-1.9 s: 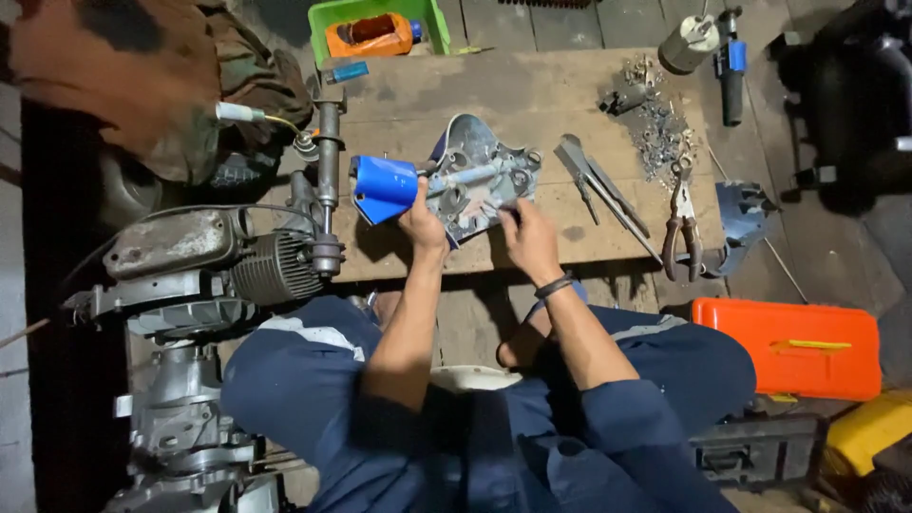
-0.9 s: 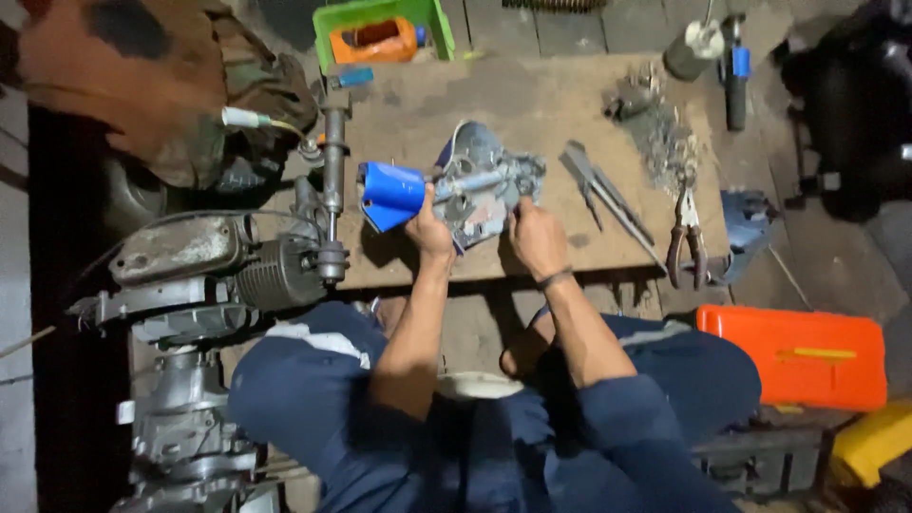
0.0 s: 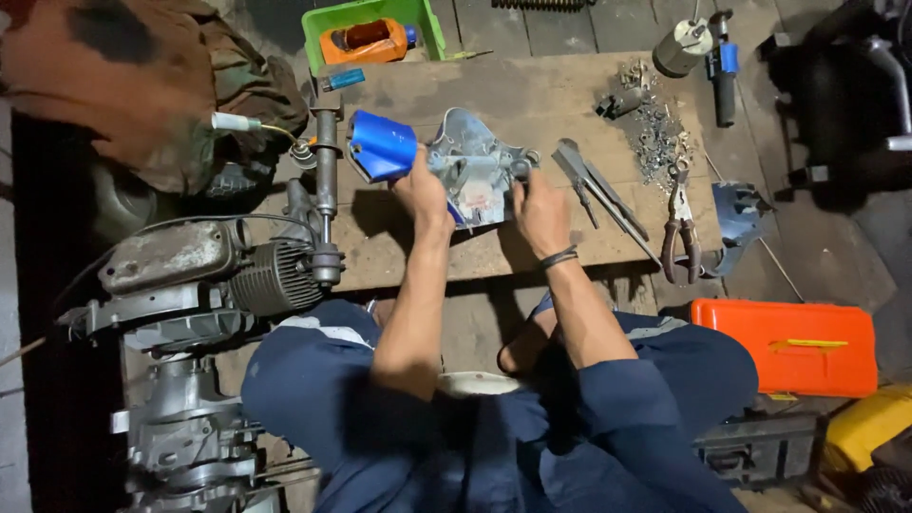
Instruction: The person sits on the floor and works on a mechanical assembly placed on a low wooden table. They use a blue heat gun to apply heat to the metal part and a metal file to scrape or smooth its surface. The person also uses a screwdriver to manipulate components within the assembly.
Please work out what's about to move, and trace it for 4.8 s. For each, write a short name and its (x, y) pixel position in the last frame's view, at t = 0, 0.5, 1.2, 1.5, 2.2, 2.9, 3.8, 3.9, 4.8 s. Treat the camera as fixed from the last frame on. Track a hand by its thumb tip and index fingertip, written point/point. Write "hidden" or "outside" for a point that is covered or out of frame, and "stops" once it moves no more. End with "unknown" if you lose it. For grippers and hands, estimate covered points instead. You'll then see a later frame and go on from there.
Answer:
right hand: (512, 185)/(520, 183) (514, 187)/(520, 189) (512, 192)/(513, 191) (506, 199)/(507, 197) (520, 182)/(522, 188) (520, 178)/(521, 176) (513, 198)/(507, 194) (517, 187)/(511, 185) (517, 200)/(512, 201)

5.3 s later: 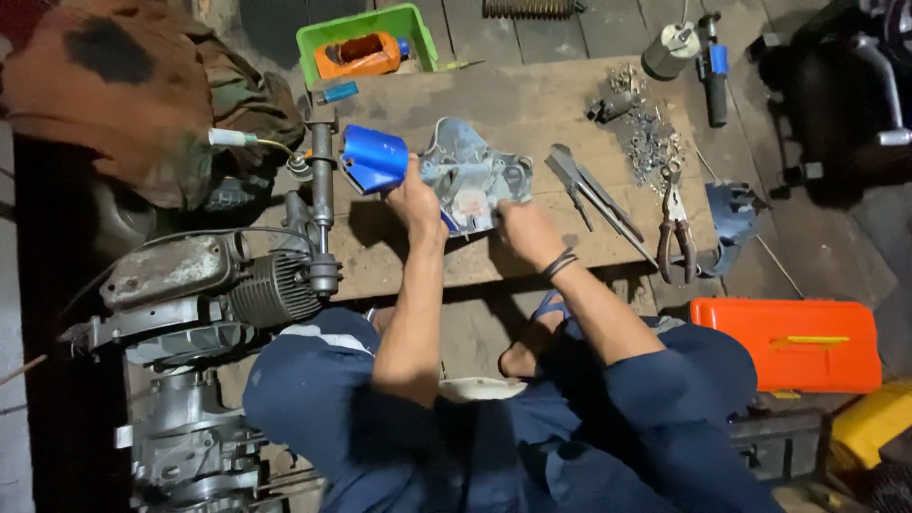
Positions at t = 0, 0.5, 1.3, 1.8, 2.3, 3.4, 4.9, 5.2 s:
blue and grey metal handlebar housing: (437, 172) (440, 174) (440, 171) (437, 172) (439, 174) (517, 183) (435, 180) (426, 178)
small silver scraper blade: hidden (491, 213) (497, 229) hidden hidden hidden (553, 230) (553, 230)
short dark metal file: (580, 207) (580, 207) (580, 207) (580, 207) (580, 207) (580, 207) (570, 204) (514, 201)
left hand: (416, 157)/(425, 168) (422, 156)/(431, 167) (418, 156)/(427, 167) (421, 159)/(425, 165) (418, 159)/(426, 166) (543, 227)/(531, 217) (413, 179)/(413, 176) (425, 183)/(420, 177)
right hand: (505, 230)/(504, 221) (494, 221)/(494, 215) (497, 240)/(501, 236) (519, 211)/(514, 207) (520, 212)/(515, 211) (626, 198)/(622, 200) (591, 220)/(597, 220) (522, 208)/(517, 206)

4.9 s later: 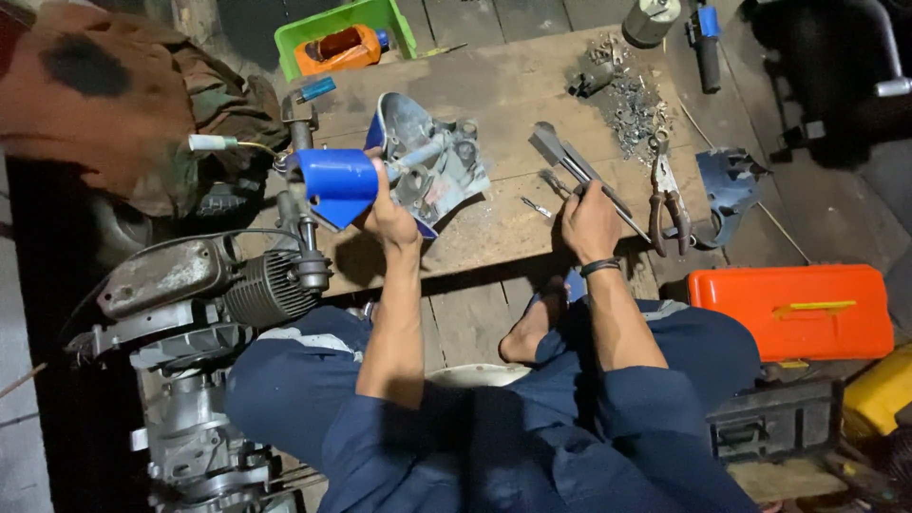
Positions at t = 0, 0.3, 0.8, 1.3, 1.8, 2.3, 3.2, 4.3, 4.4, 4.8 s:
blue and grey metal handlebar housing: (402, 168) (398, 168) (403, 157) (402, 156) (404, 157) (402, 154) (410, 148) (404, 133) (404, 133) (395, 139)
short dark metal file: (556, 185) (494, 186) (461, 192) (460, 207) (460, 215) (462, 211) (486, 186) hidden hidden (467, 210)
left hand: (379, 169)/(380, 166) (396, 172)/(393, 168) (418, 163)/(416, 154) (419, 166)/(417, 157) (421, 167)/(420, 156) (420, 164)/(422, 152) (429, 161)/(435, 154) (421, 139)/(432, 146) (426, 140)/(432, 144) (416, 141)/(420, 149)
right hand: (574, 199)/(581, 199) (500, 192)/(495, 190) (471, 204)/(468, 201) (466, 213)/(469, 220) (458, 217)/(467, 218) (464, 207)/(470, 210) (482, 191)/(488, 190) (469, 186)/(481, 194) (461, 192)/(472, 198) (471, 212)/(480, 215)

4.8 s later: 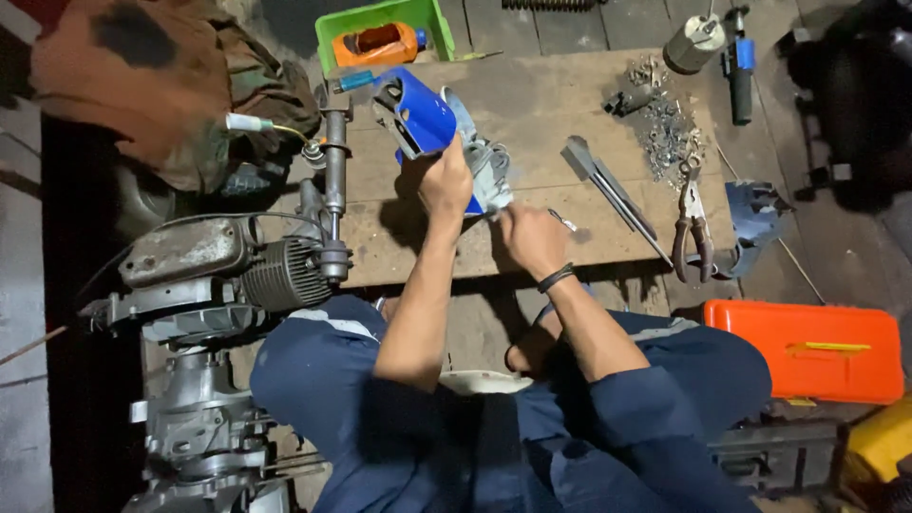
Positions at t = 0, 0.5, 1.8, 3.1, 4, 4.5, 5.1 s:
blue and grey metal handlebar housing: (439, 137) (443, 142) (426, 152) (441, 202) (445, 140) (458, 135) (457, 136)
small silver scraper blade: (563, 221) (563, 221) (563, 221) (516, 214) hidden hidden hidden
short dark metal file: (497, 214) (500, 214) (590, 197) (596, 204) stops
left hand: (461, 141)/(461, 149) (468, 160)/(468, 159) (435, 148)/(430, 142) (453, 201)/(437, 195) (464, 118)/(472, 137) (481, 101)/(498, 143) (482, 120)/(496, 160)
right hand: (502, 216)/(510, 221) (508, 214)/(518, 216) (607, 198)/(619, 196) (514, 223)/(518, 215) (518, 202)/(524, 195) (526, 202)/(531, 198) (524, 210)/(526, 204)

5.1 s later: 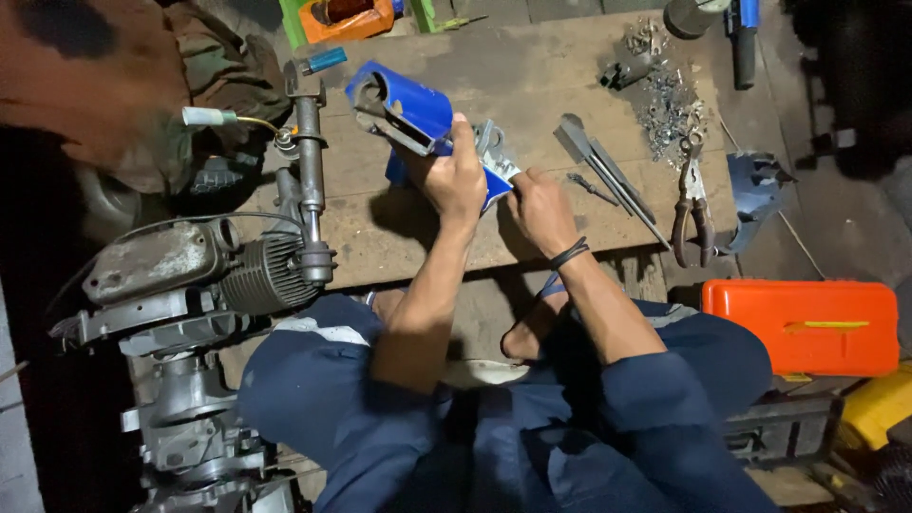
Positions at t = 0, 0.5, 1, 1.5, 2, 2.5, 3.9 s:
blue and grey metal handlebar housing: (435, 131) (437, 132) (429, 131) (426, 132) (426, 134) (425, 136) (421, 147)
left hand: (461, 114)/(481, 154) (464, 125)/(428, 111) (463, 128)/(450, 127) (452, 126)/(437, 120) (451, 118)/(465, 150) (451, 124)/(471, 162) (444, 150)/(448, 159)
right hand: (513, 198)/(515, 191) (505, 203)/(511, 194) (508, 196)/(513, 191) (504, 200)/(507, 192) (501, 202)/(504, 193) (503, 198)/(506, 190) (488, 206)/(489, 197)

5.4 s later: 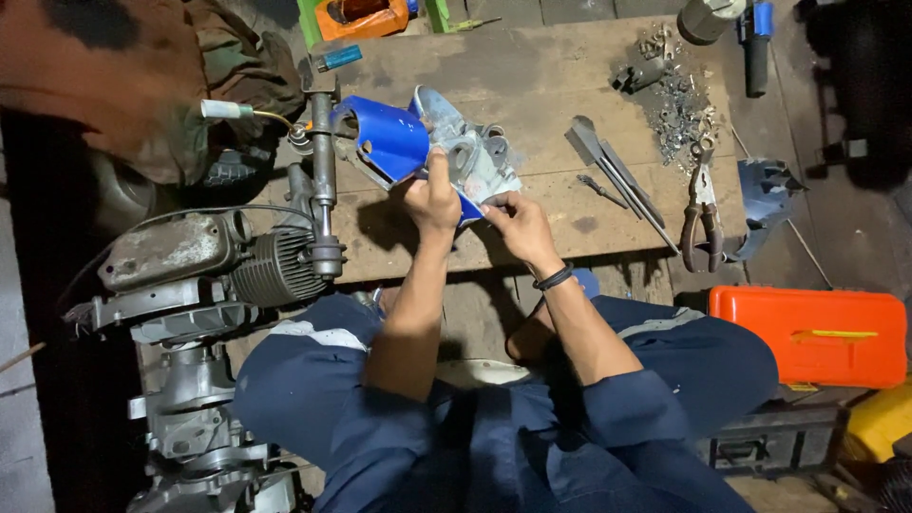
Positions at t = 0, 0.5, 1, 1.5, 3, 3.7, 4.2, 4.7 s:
blue and grey metal handlebar housing: (425, 154) (421, 152) (425, 154) (433, 156) (420, 152) (417, 162) (398, 168) (443, 166)
small silver scraper blade: (492, 208) (494, 203) (498, 202) (495, 208) hidden hidden (564, 204) (581, 215)
left hand: (440, 155)/(435, 157) (440, 161)/(439, 163) (437, 153)/(434, 156) (440, 154)/(445, 157) (428, 156)/(440, 177) (411, 137)/(428, 163) (391, 152)/(389, 163) (405, 167)/(412, 163)
right hand: (481, 208)/(485, 203) (486, 203)/(493, 196) (487, 201)/(493, 198) (487, 208)/(488, 201) (478, 204)/(481, 202) (475, 213)/(481, 206) (575, 204)/(578, 199) (610, 205)/(619, 205)

